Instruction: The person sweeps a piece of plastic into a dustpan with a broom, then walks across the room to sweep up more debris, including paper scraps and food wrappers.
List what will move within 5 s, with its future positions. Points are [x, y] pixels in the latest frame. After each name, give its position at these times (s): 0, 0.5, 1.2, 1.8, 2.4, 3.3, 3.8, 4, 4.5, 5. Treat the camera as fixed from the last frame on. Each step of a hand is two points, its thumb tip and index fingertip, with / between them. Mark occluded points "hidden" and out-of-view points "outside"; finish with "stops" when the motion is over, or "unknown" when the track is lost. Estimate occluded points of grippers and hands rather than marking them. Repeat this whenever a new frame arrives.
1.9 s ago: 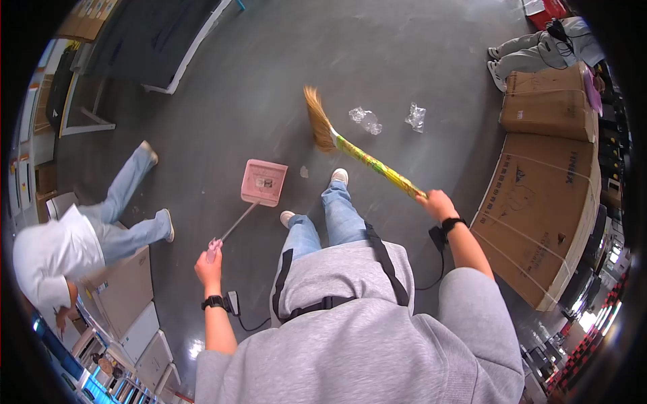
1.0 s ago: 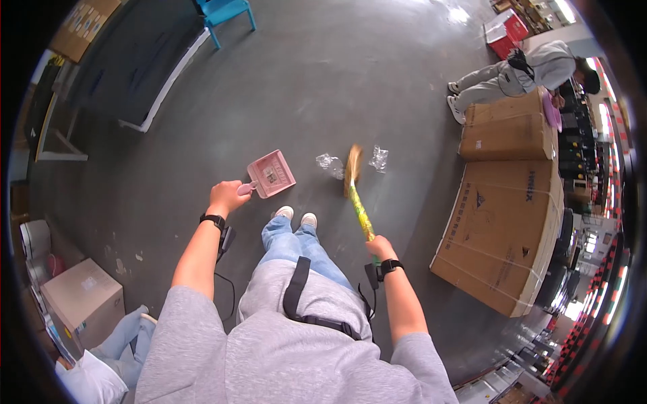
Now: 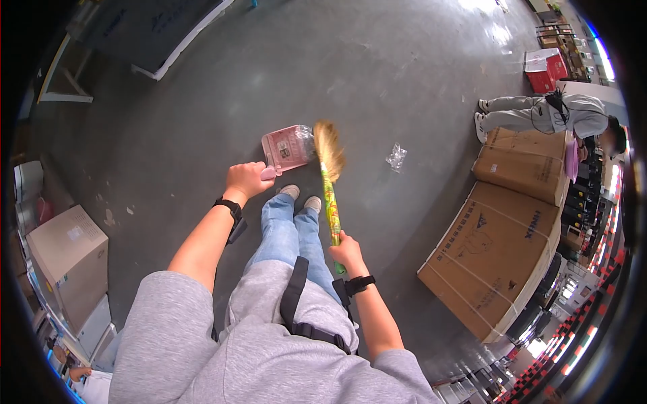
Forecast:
straw broom with yellow-green handle: [329, 189] [314, 194] [335, 182] [354, 191] [314, 190] [369, 207] [421, 225] [430, 235] [413, 224] [410, 240]
pink long-handled dustpan: [286, 149] [280, 152] [281, 156] [283, 156] [278, 155] [295, 155] [320, 160] [328, 162] [341, 166] [374, 156]
crumpled clear plastic wrapper: [304, 140] [279, 147] [282, 149] [282, 149] [282, 149] [294, 150] [326, 155] [335, 160] [347, 164] [380, 153]
left hand: [271, 177]/[260, 175] [279, 185]/[268, 183] [280, 190]/[270, 186] [280, 193]/[270, 188] [280, 193]/[270, 188] [279, 190]/[268, 185] [277, 189]/[265, 183] [270, 182]/[259, 177] [281, 171]/[269, 166] [315, 141]/[306, 135]
right hand: [335, 248]/[343, 231] [348, 259]/[343, 240] [376, 258]/[370, 240] [397, 277]/[392, 258] [362, 249]/[355, 239] [377, 310]/[383, 289] [390, 290]/[402, 282] [407, 275]/[414, 268] [393, 279]/[395, 276] [405, 316]/[409, 302]

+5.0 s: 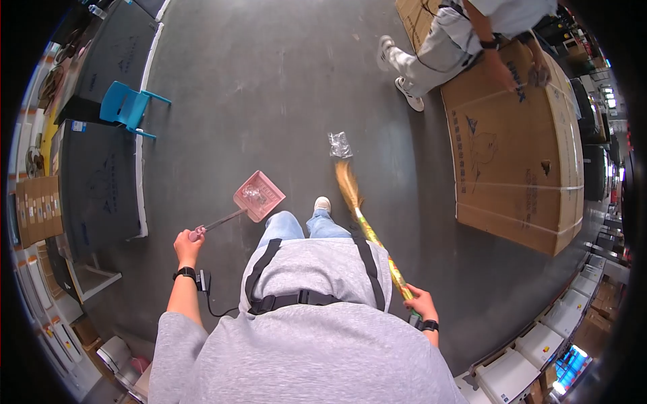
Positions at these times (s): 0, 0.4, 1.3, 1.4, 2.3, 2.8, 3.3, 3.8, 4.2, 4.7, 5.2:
straw broom with yellow-green handle: [365, 226] [380, 239] [319, 221] [310, 216] [246, 202] [269, 206] [251, 202] [307, 181] [386, 146] [370, 158] [373, 156]
pink long-handled dustpan: [258, 197] [251, 170] [217, 160] [216, 159] [213, 158] [213, 159] [214, 161] [231, 156] [258, 149] [293, 129] [302, 119]
crumpled clear plastic wrapper: [254, 195] [247, 166] [209, 153] [207, 152] [203, 150] [204, 151] [207, 153] [226, 148] [256, 140] [292, 121] [301, 111]
left hand: [200, 236]/[192, 237] [198, 209]/[190, 208] [201, 178]/[195, 174] [201, 179]/[194, 175] [202, 177]/[196, 176] [201, 178]/[196, 176] [201, 180]/[195, 177] [201, 180]/[192, 178] [202, 178]/[192, 177] [237, 154]/[227, 152] [252, 137]/[243, 133]
right hand: [405, 304]/[407, 285] [392, 295]/[398, 280] [313, 267]/[315, 263] [302, 267]/[305, 264] [268, 270]/[271, 254] [269, 265]/[280, 253] [272, 280]/[283, 258] [321, 285]/[339, 259] [403, 215]/[410, 197] [366, 215]/[377, 202] [376, 214]/[386, 201]

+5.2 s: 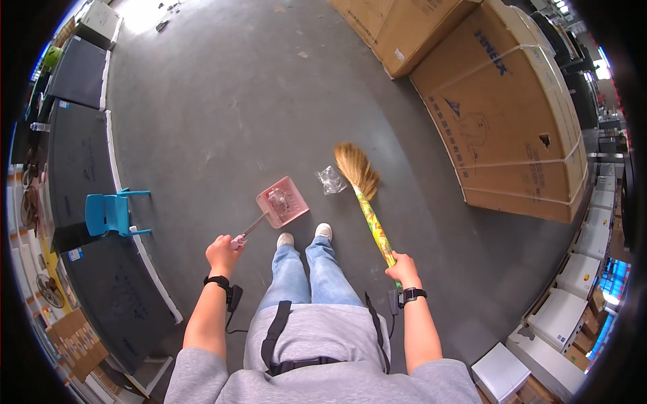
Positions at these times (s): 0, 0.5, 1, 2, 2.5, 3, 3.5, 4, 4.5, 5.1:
straw broom with yellow-green handle: [367, 210] [310, 226] [292, 245] [287, 241] [303, 252] [330, 237] [288, 246] [330, 232] [341, 226] [314, 230]
pink long-handled dustpan: [281, 203] [258, 207] [242, 217] [242, 218] [245, 218] [252, 218] [244, 220] [254, 220] stops
crumpled clear plastic wrapper: [277, 199] [254, 203] hidden hidden hidden hidden hidden hidden hidden hidden
crumpled clear plastic wrapper: [332, 181] [300, 192] [281, 204] [275, 203] [277, 201] [286, 199] [283, 200] [280, 201] [283, 200] [276, 202]
right hand: [388, 272]/[394, 251] [341, 285]/[345, 264] [342, 296]/[338, 277] [324, 292]/[325, 290] [338, 307]/[342, 302] [366, 322]/[373, 308] [336, 304]/[338, 290] [388, 308]/[385, 289] [399, 309]/[397, 289] [380, 284]/[375, 269]

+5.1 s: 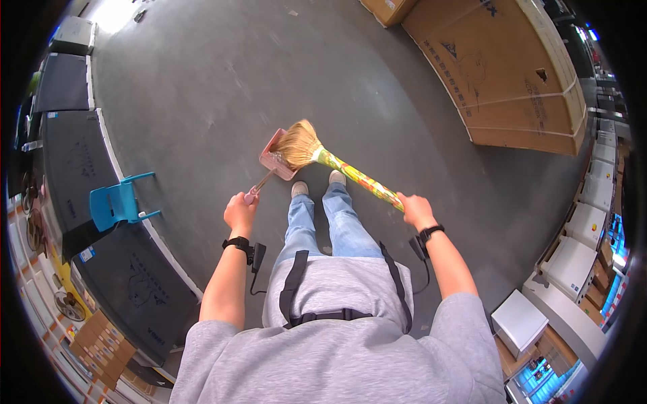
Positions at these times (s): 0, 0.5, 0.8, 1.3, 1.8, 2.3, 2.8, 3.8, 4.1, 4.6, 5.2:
straw broom with yellow-green handle: [334, 164] [373, 149] [415, 155] [433, 187] [397, 186] [310, 154] [269, 134] [167, 37] [170, 56] [166, 98] [158, 9]
pink long-handled dustpan: [276, 158] [282, 159] [272, 161] [245, 186] [221, 182] [164, 159] [127, 138] [117, 122] [106, 107] [99, 98] [106, 85]
crumpled clear plastic wrapper: [283, 158] [282, 160] [273, 162] [246, 189] [221, 187] [165, 161] [128, 139] [117, 123] [106, 108] [99, 98] [106, 86]
left hand: [257, 195]/[246, 201] [238, 211]/[227, 219] [223, 232]/[217, 241] [215, 256]/[212, 261] [188, 249]/[189, 251] [144, 231]/[147, 236] [107, 199]/[110, 206] [87, 169]/[89, 172] [83, 152]/[85, 160] [77, 146]/[80, 150] [77, 118]/[78, 125]
right hand: [407, 212]/[400, 197] [431, 243]/[432, 218] [432, 224]/[430, 217] [435, 221]/[435, 219] [395, 217]/[396, 217] [314, 198]/[314, 200] [264, 168]/[264, 171] [171, 53]/[172, 57] [164, 81]/[168, 83] [165, 96]/[167, 104] [156, 20]/[159, 20]

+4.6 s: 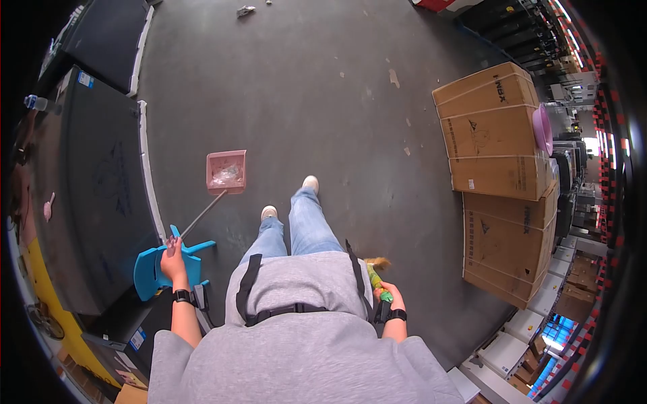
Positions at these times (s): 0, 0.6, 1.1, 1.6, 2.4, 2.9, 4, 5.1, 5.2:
straw broom with yellow-green handle: [375, 277] [367, 116] [407, 106] [388, 78] [441, 25] [462, 29] [471, 23] [485, 46] [483, 45]
pink long-handled dustpan: [226, 173] [236, 151] [289, 61] [322, 11] outside outside outside [488, 37] [488, 39]
crumpled clear plastic wrapper: [227, 175] [237, 153] [289, 64] [322, 11] outside outside outside [487, 36] [487, 39]
left hand: [178, 240]/[175, 242] [183, 192]/[178, 199] [226, 79]/[218, 84] [267, 14]/[256, 22] outside outside outside [480, 8]/[476, 5] [480, 9]/[478, 7]
right hand: [382, 281]/[378, 286] [370, 142]/[370, 143] [412, 143]/[411, 143] [389, 100]/[389, 102] [448, 39]/[445, 41] [464, 36]/[463, 38] [472, 28]/[471, 29] [480, 39]/[479, 38] [478, 36]/[476, 36]

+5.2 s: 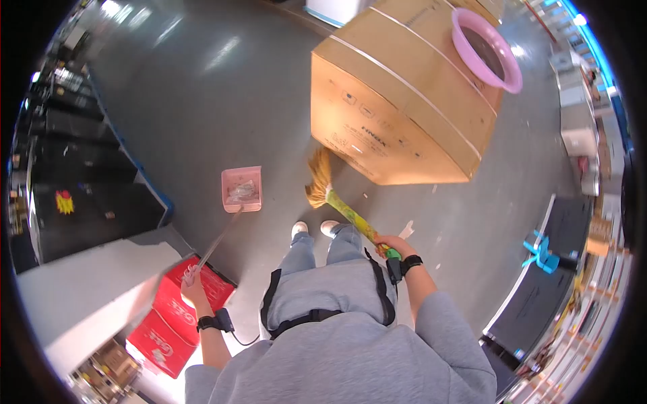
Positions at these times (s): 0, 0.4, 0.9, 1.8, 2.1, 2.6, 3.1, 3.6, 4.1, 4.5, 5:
straw broom with yellow-green handle: [342, 207] [382, 247] [365, 247] [456, 265] [449, 223] [464, 229] [463, 186] [464, 240] [463, 237] [424, 269] [430, 296]
pink long-handled dustpan: [242, 190] [261, 189] [276, 192] [355, 215] [359, 204] [366, 169] [374, 174] [383, 174] [390, 191] [395, 214] [405, 234]
crumpled clear plastic wrapper: [243, 192] [260, 191] [276, 194] [354, 218] [359, 207] [366, 171] [375, 172] [384, 172] [389, 191] [394, 214] [404, 233]
left hand: [196, 270]/[196, 276] [202, 231]/[195, 236] [219, 219]/[208, 225] [296, 251]/[284, 245] [299, 229]/[286, 221] [328, 179]/[308, 183] [331, 182]/[315, 187] [336, 181]/[324, 184] [337, 192]/[322, 192] [345, 206]/[331, 202] [367, 210]/[360, 200]
right hand: [374, 240]/[375, 244] [386, 291]/[388, 291] [378, 299]/[380, 290] [454, 307]/[453, 303] [444, 249]/[442, 251] [470, 272]/[465, 269] [463, 216]/[460, 217] [470, 279]/[465, 282] [450, 281]/[452, 275] [411, 322]/[416, 312] [395, 341]/[402, 335]

